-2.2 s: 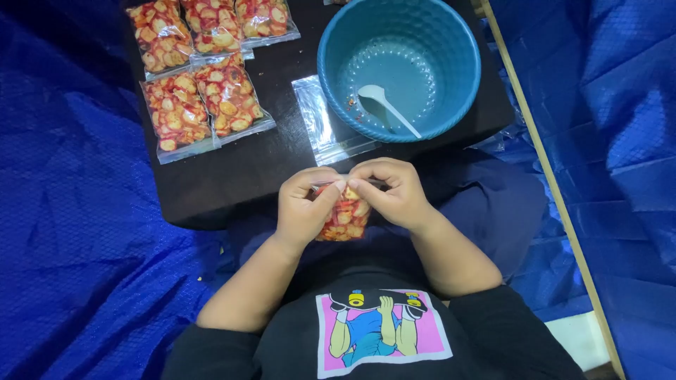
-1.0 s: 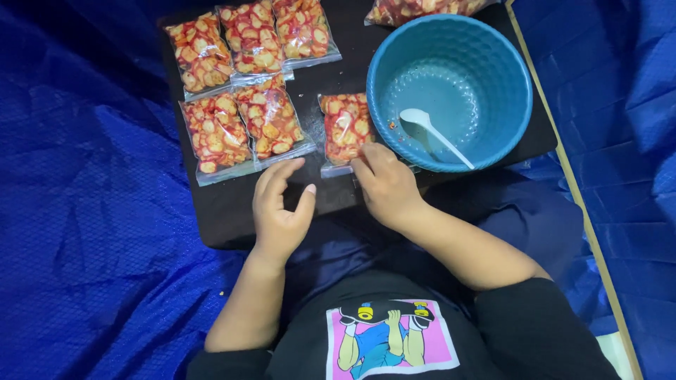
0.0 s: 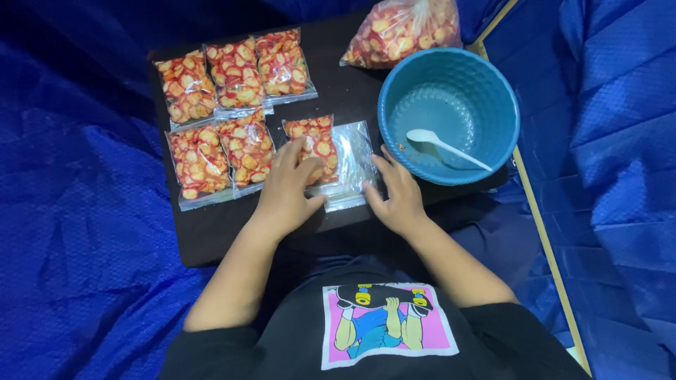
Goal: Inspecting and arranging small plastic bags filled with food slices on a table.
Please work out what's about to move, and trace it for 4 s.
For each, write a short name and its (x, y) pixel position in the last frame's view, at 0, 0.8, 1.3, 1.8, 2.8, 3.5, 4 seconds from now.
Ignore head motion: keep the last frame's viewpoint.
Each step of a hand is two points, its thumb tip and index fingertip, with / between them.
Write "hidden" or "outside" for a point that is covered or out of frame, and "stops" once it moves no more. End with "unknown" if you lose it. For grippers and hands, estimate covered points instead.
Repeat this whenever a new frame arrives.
small zip bag of red-orange slices: (313, 152) (336, 147) (353, 139) (336, 138) (342, 141) (340, 144) (350, 133)
small zip bag of red-orange slices: (250, 151) (250, 151) (250, 151) (250, 151) (245, 146) (271, 157) (334, 190)
left hand: (321, 201)/(321, 164) (318, 133)/(320, 131) (344, 142)/(320, 106) (338, 162)/(304, 122) (299, 180)/(291, 148) (274, 167)/(282, 170) (315, 176)/(276, 127)
right hand: (366, 184)/(373, 157) (334, 179)/(347, 132) (344, 166)/(362, 150) (344, 161)/(353, 133) (342, 186)/(352, 148) (342, 196)/(349, 163) (341, 207)/(342, 173)

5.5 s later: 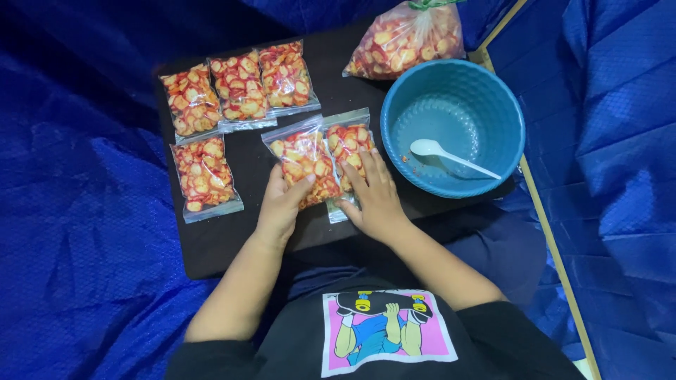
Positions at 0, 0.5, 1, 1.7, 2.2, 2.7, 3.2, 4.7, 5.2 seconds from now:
small zip bag of red-orange slices: (306, 163) (307, 166) (311, 161) (302, 157) (319, 169) (313, 168) (309, 166) (329, 188) (329, 191)
left hand: (313, 177)/(297, 156) (317, 184)/(303, 154) (314, 186)/(307, 160) (311, 189)/(300, 151) (303, 185)/(312, 162) (312, 180)/(313, 159) (300, 171)/(304, 156) (265, 153)/(269, 154) (270, 149)/(277, 164)
right hand: (338, 202)/(343, 164) (338, 209)/(341, 171) (339, 195)/(350, 149) (327, 201)/(329, 180) (334, 188)/(342, 148) (321, 201)/(321, 164) (312, 206)/(312, 160) (351, 206)/(347, 177) (352, 210)/(349, 180)

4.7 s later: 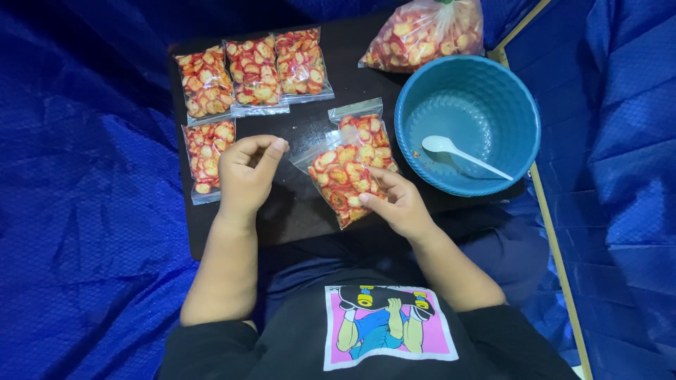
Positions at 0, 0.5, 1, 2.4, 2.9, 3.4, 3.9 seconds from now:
small zip bag of red-orange slices: (343, 178) (343, 181) (345, 186) (355, 191) stops
left hand: (281, 139)/(285, 141) (287, 135)/(292, 151) (293, 138)/(287, 114) (307, 147)/(305, 135) (304, 146)/(302, 147) (304, 143)/(304, 132) (301, 159)/(300, 157)
right hand: (363, 198)/(361, 169) (364, 202)/(363, 172) (365, 204)/(362, 175) (373, 208)/(372, 181) stops

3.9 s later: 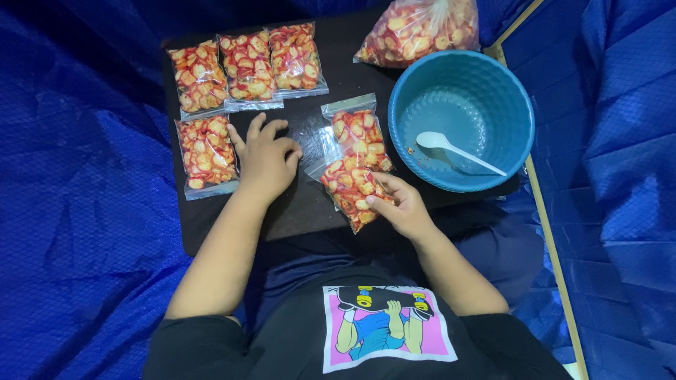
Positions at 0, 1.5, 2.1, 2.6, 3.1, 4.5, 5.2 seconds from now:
small zip bag of red-orange slices: (352, 186) (362, 178) (363, 178) (363, 176) (368, 204) (360, 179) (361, 179)
left hand: (297, 154)/(296, 153) (328, 197)/(305, 163) (338, 195)/(306, 159) (305, 141)/(315, 129) (437, 137)/(435, 129) (321, 179)/(276, 138) (327, 171)/(290, 133)
right hand: (368, 201)/(367, 175) (377, 192)/(378, 168) (377, 192)/(378, 168) (379, 189)/(381, 169) (373, 191)/(377, 174) (376, 195)/(378, 169) (377, 195)/(379, 170)

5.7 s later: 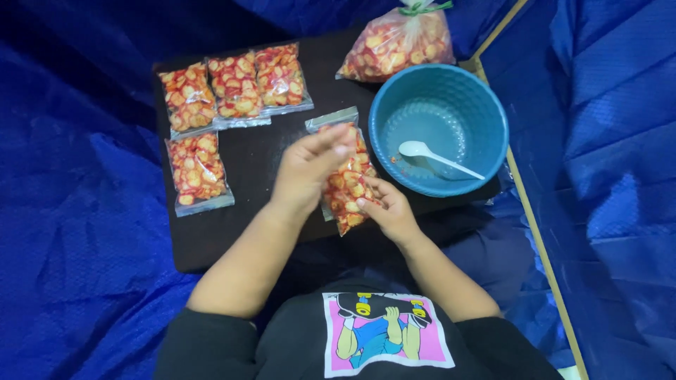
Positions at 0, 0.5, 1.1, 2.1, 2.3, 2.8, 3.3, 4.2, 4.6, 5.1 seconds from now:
small zip bag of red-orange slices: (348, 191) (360, 197) (313, 169) (292, 155) stops
small zip bag of red-orange slices: (198, 171) (198, 171) (198, 171) (198, 171) (198, 171) (198, 171) (200, 166) (334, 186) (349, 171) (345, 177)
left hand: (347, 150)/(343, 124) (416, 165)/(405, 134) (312, 196)/(264, 162) (325, 188)/(312, 151) (325, 189)/(315, 151) (325, 187)/(313, 149) (238, 181)/(194, 150) (289, 191)/(321, 165) (339, 200)/(330, 167) (343, 207)/(340, 181)
right hand: (359, 202)/(361, 179) (360, 203)/(358, 191) (331, 203)/(334, 163) (327, 198)/(334, 165) (326, 199)/(334, 163) (325, 202)/(334, 162) (325, 203)/(335, 162) (354, 192)/(349, 177) (350, 206)/(351, 176) (357, 194)/(346, 192)

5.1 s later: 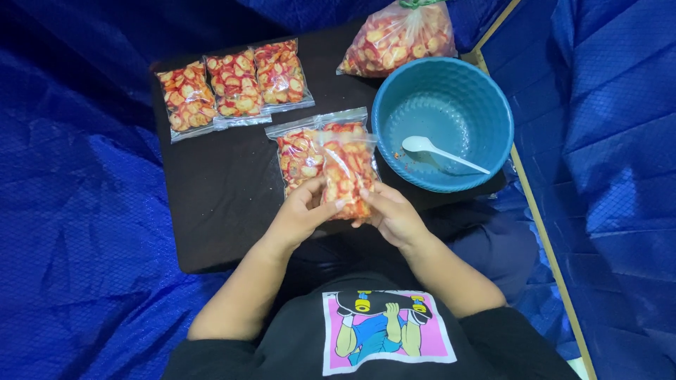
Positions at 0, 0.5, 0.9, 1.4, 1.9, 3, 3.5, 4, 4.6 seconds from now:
small zip bag of red-orange slices: (348, 174) (352, 173) (333, 173) (341, 186) (331, 187) (323, 179) (322, 179) (316, 180) (317, 189)
left hand: (346, 204)/(342, 178) (339, 201)/(309, 161) (332, 201)/(321, 165) (328, 198)/(335, 175) (340, 216)/(330, 177) (311, 187)/(317, 169) (314, 191)/(317, 166) (315, 192)/(303, 156) (296, 181)/(319, 166)
right hand: (360, 191)/(348, 189) (354, 199)/(351, 184) (345, 228)/(347, 187) (345, 217)/(344, 189) (352, 202)/(347, 178) (325, 231)/(331, 175) (343, 206)/(353, 166) (317, 228)/(319, 198) (331, 234)/(324, 187)

